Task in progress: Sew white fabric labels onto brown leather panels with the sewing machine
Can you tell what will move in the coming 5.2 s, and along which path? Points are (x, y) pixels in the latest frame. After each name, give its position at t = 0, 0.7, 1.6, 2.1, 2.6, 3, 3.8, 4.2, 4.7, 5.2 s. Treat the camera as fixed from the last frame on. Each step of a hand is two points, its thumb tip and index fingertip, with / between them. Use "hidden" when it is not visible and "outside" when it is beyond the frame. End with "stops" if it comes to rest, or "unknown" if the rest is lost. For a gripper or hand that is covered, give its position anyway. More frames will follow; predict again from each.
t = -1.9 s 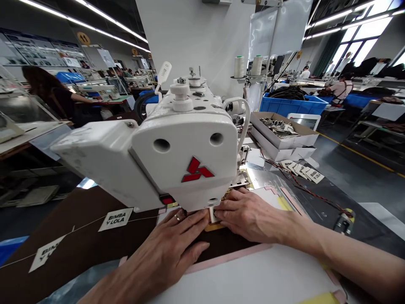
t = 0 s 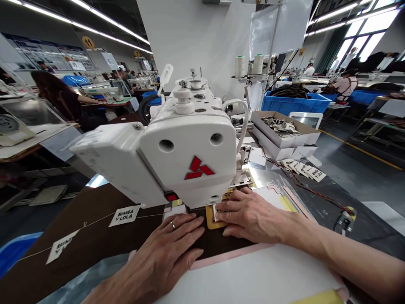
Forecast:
brown leather panel: (215, 240) (211, 223) (206, 238) (200, 244) (211, 240) (213, 239) (213, 240) (215, 240) (221, 236) (222, 236)
white Bimba y Lola label: (217, 214) (215, 205) (207, 213) (201, 217) (208, 213) (209, 214) (207, 213) stops
left hand: (194, 247)/(206, 230) (189, 241)/(199, 225) (173, 271)/(183, 244) (173, 246)/(184, 229) (197, 236)/(207, 218) (199, 237)/(212, 216) stops
right hand: (223, 236)/(215, 221) (221, 218)/(214, 207) (232, 234)/(222, 215) (218, 252)/(209, 227) (217, 248)/(209, 226) (223, 242)/(214, 227) (221, 249)/(213, 232) (225, 254)/(214, 232) (255, 226)/(247, 213) (253, 219)/(248, 210)

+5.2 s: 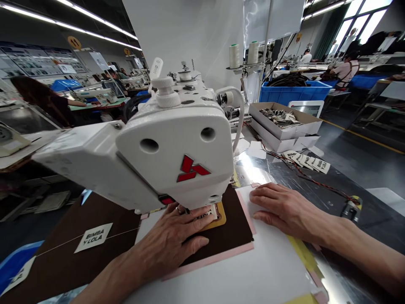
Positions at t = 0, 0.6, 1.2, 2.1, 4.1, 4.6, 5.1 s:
brown leather panel: (225, 235) (224, 230) (221, 221) (222, 233) (245, 213) (245, 213) (218, 234)
white Bimba y Lola label: (205, 215) (203, 211) (203, 205) (216, 205) stops
left hand: (201, 237)/(215, 216) (202, 231)/(214, 213) (199, 225)/(208, 205) (173, 263)/(179, 235) unknown
right hand: (256, 216)/(250, 207) (261, 213)/(255, 205) (261, 211)/(256, 204) (264, 220)/(255, 212) (227, 138)/(212, 141) unknown

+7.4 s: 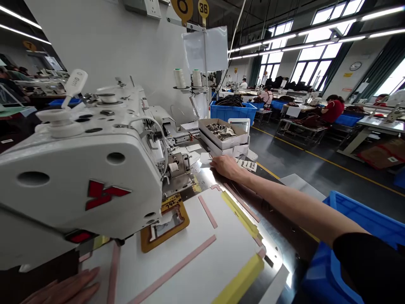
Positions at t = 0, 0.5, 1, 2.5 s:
white backing paper slip: (208, 160) (213, 165) (179, 261) (162, 237)
right hand: (211, 169)/(215, 165) (216, 167)/(221, 165) (200, 247)/(199, 252) outside/(168, 254)

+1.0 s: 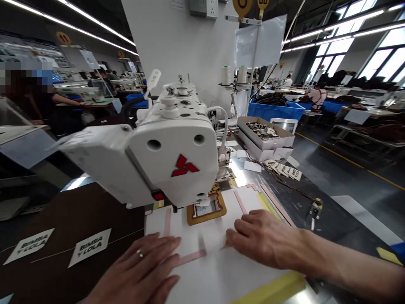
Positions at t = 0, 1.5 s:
white backing paper slip: (216, 239) (203, 214)
right hand: (236, 235)/(234, 239) (217, 297)/(207, 230)

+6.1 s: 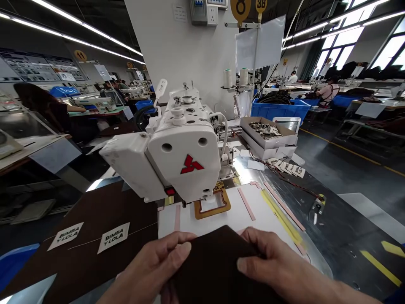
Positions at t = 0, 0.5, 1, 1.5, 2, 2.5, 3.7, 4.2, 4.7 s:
brown leather panel: (215, 270) (222, 258) (230, 246) (228, 245) (225, 249) (214, 230) (207, 227) (214, 232) (217, 231)
left hand: (190, 249)/(197, 249) (194, 219)/(179, 230) (190, 239)/(194, 226) (192, 235)/(192, 212) (196, 247)/(195, 219) (194, 245)/(188, 217) unknown
right hand: (237, 269)/(240, 265) (240, 217)/(239, 217) (241, 192)/(237, 185) (238, 233)/(229, 213) (234, 229)/(226, 210) (238, 215)/(230, 201) (247, 247)/(241, 224) (250, 246)/(245, 227) (251, 245)/(245, 230)

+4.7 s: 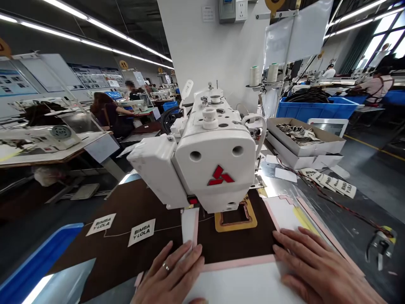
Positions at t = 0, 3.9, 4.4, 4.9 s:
brown leather panel: (235, 241) (250, 236) stops
white Bimba y Lola label: hidden (345, 183) (344, 187) (283, 194)
right hand: (283, 275)/(274, 252) (349, 181)/(356, 184) (342, 177)/(346, 183) (289, 192)/(295, 199)

